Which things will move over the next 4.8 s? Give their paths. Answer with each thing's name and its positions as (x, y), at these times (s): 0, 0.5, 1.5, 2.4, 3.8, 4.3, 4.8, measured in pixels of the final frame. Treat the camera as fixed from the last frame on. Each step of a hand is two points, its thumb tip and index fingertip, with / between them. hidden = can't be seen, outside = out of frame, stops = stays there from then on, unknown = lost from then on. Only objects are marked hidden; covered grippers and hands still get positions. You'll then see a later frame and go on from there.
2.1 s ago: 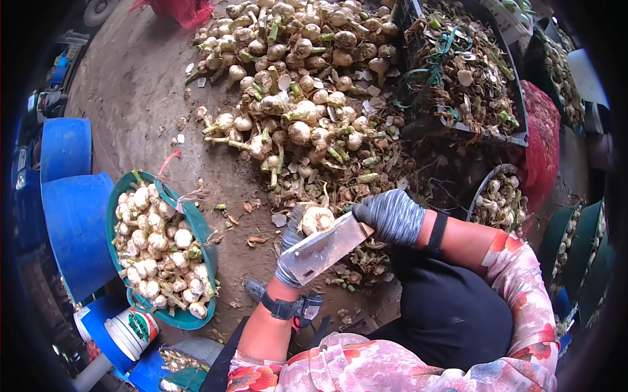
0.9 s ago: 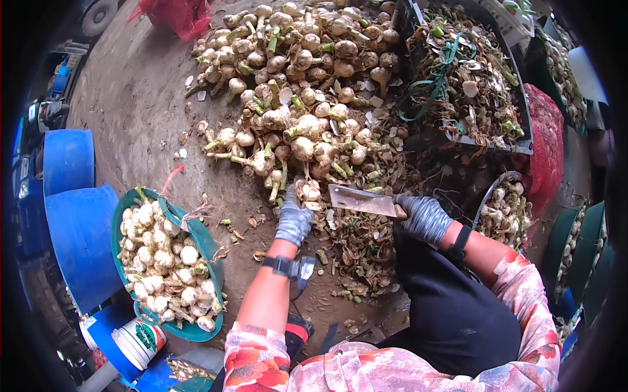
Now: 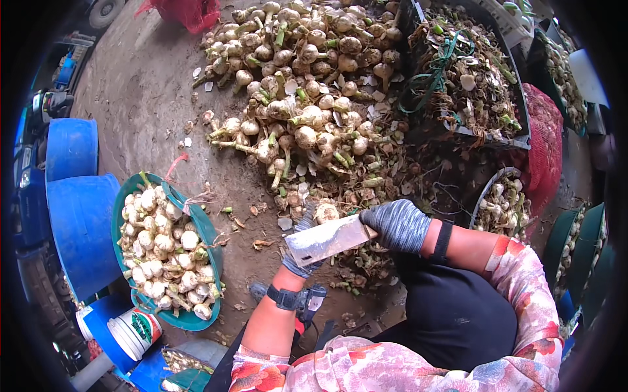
steel cleaver with wooden handle: (329, 240) (358, 186) (328, 228) (370, 185) (327, 182) (361, 188) (353, 138)
garlic bulb: (326, 214) (328, 237) hidden hidden hidden hidden hidden
garlic bulb with long stalk: (266, 151) (266, 151) (266, 151) (265, 153) (336, 213) (324, 213) (318, 207)
left hand: (329, 232)/(339, 219) (339, 245)/(333, 221) (328, 220)/(328, 208) (279, 165)/(258, 142) (337, 217)/(334, 190) (334, 218)/(328, 208) (332, 222)/(319, 192)
right hand: (381, 229)/(371, 222) (398, 199)/(396, 191) (373, 229)/(371, 211) (392, 209)/(399, 199) (346, 229)/(344, 199) (384, 214)/(392, 201) (349, 194)/(355, 200)

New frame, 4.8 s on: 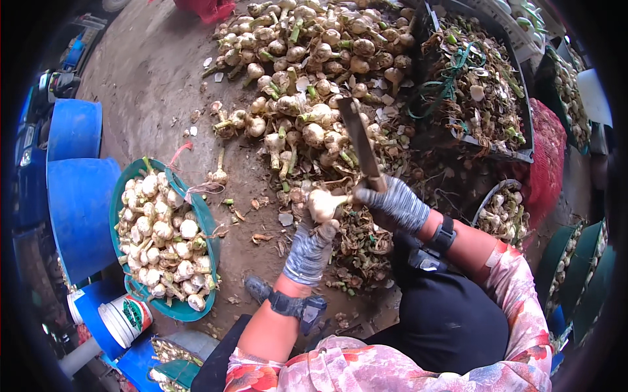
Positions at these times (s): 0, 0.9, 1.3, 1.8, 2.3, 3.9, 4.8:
steel cleaver with wooden handle: (359, 140) (351, 184) (375, 178) (371, 196) (332, 213) (383, 171) (365, 184)
garlic bulb with long stalk: (322, 205) (313, 237) (183, 220) hidden hidden hidden hidden
garlic bulb with thin stalk: (219, 176) (219, 176) (219, 176) (227, 184) hidden (242, 240) hidden
left hand: (334, 222)/(322, 191) (328, 243)/(307, 216) (180, 222)/(195, 200) (243, 183)/(228, 184) (322, 223)/(320, 214) (265, 243)/(256, 221) (290, 158)/(277, 144)
right hand: (352, 194)/(357, 201) (393, 201)/(386, 187) (405, 197)/(406, 186) (401, 215)/(402, 202) (368, 222)/(369, 210) (411, 190)/(412, 179) (390, 205)/(394, 191)

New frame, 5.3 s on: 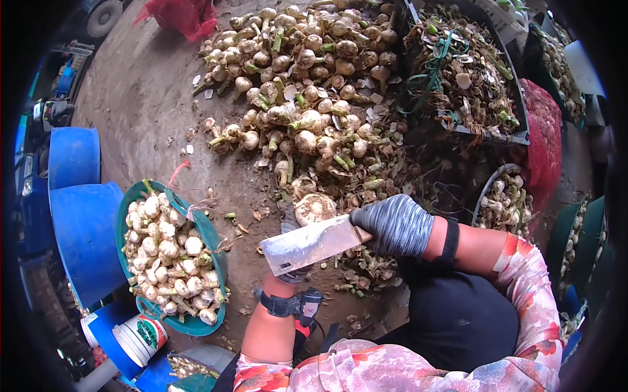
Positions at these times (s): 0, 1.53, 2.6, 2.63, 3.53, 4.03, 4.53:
steel cleaver with wooden handle: (312, 244) (353, 172) (364, 173) (367, 174) (312, 221) (318, 244) (328, 177)
garlic bulb: (315, 210) (321, 227) (138, 288) (141, 286) hidden hidden hidden
garlic bulb: (283, 169) (283, 169) (283, 169) (283, 169) (301, 203) (310, 219) (327, 222)
left hand: (310, 238)/(315, 210) (355, 241)/(318, 204) (151, 272)/(132, 275) (150, 271)/(129, 275) (302, 218)/(305, 203) (326, 241)/(300, 212) (350, 233)/(316, 203)
right hand: (369, 233)/(360, 223) (366, 202)/(370, 189) (386, 199)/(395, 192) (386, 199)/(395, 192) (361, 222)/(360, 211) (367, 232)/(360, 224) (350, 219)/(356, 205)

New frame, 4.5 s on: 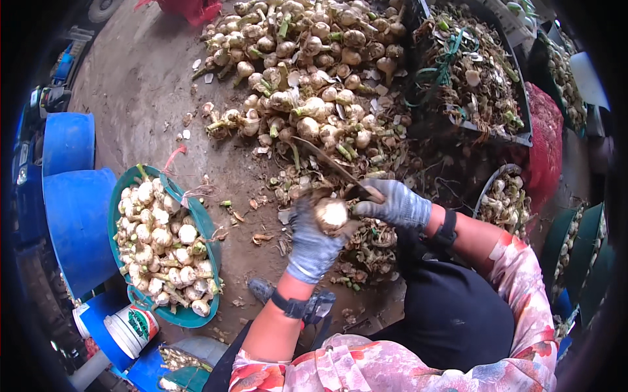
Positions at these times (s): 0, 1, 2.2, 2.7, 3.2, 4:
steel cleaver with wooden handle: (334, 167) (370, 176) (353, 183) (374, 172) (363, 134) (330, 230)
garlic bulb: (331, 213) (155, 265) hidden hidden hidden hidden
large garlic bulb: (308, 128) (308, 128) (329, 195) (345, 209) (336, 189) (336, 196)
left hand: (353, 225)/(320, 192) (142, 268)/(152, 241) (330, 180)/(333, 176) (357, 219)/(351, 200) (342, 205)/(334, 174) (326, 216)/(332, 193)
right hand: (354, 210)/(359, 197) (395, 200)/(401, 192) (386, 206)/(392, 193) (388, 197)/(393, 187) (365, 186)/(362, 192) (385, 223)/(380, 211)

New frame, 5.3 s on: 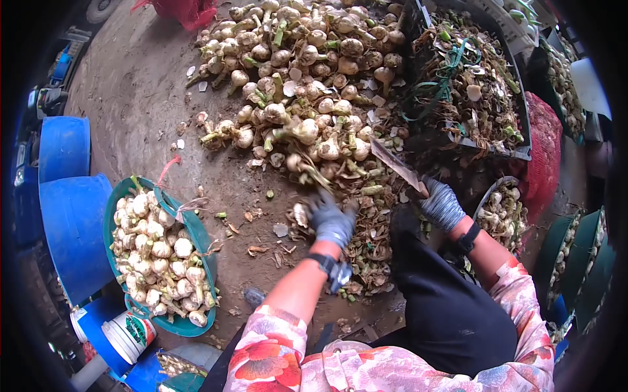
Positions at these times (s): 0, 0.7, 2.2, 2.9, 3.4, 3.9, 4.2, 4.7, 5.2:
steel cleaver with wooden handle: (396, 166) (375, 178) (328, 240) (329, 170) (318, 256) (358, 175) (395, 149) (393, 151) (348, 201)
garlic bulb: (294, 163) (285, 209) (311, 223) (343, 232) (240, 263) (152, 282) hidden hidden hidden
garlic bulb: hidden hidden hidden hidden hidden hidden hidden (286, 156) (318, 212)
left hand: (350, 205)/(325, 192) (293, 216)/(270, 199) (334, 247)/(325, 223) (362, 240)/(333, 204) (324, 228)/(331, 216) (148, 274)/(162, 244) (365, 160)/(354, 132) (326, 186)/(323, 171) (300, 195)/(316, 185)
right hand: (414, 197)/(417, 185) (396, 204)/(402, 194) (373, 234)/(368, 223) (348, 228)/(351, 218) (360, 252)/(355, 231) (378, 206)/(387, 198) (397, 188)/(404, 186) (402, 191)/(409, 187) (380, 222)/(384, 206)

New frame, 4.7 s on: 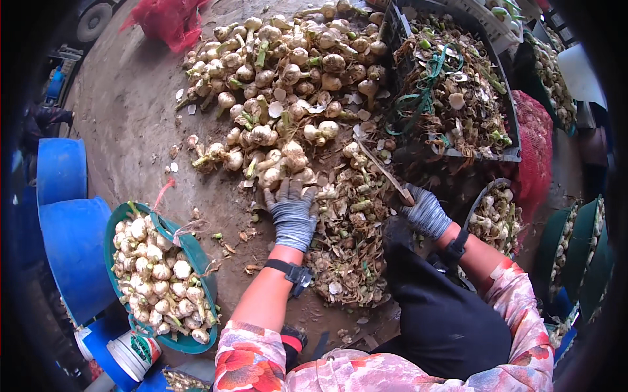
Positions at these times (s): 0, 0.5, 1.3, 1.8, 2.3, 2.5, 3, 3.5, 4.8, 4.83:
steel cleaver with wooden handle: (378, 165) (334, 219) (328, 160) (325, 222) (308, 280) (320, 271) (354, 181) (359, 186) (344, 186) (343, 184)
garlic bulb: (273, 177) (306, 232) (327, 247) (320, 244) (313, 241) (317, 241) (150, 309) hidden hidden hidden
garlic bulb with green stalk: hidden (269, 184) (269, 184) (269, 184) (269, 184) (269, 184) (269, 184) (268, 182) (307, 249) (308, 252)
left hand: (314, 204)/(310, 189) (286, 217)/(302, 205) (342, 261)/(318, 213) (323, 251)/(315, 220) (302, 255)/(315, 232) (318, 260)/(326, 236) (148, 313)/(151, 282) (273, 180)/(239, 183) (315, 269)/(315, 236) (319, 269)/(316, 236)
right hand: (389, 204)/(395, 199) (367, 237)/(371, 221) (339, 221)/(345, 219) (359, 240)/(361, 223) (363, 256)/(355, 249) (366, 246)/(359, 237) (387, 202)/(386, 193) (379, 209)/(389, 201) (363, 226)/(367, 216) (360, 226)/(366, 213)

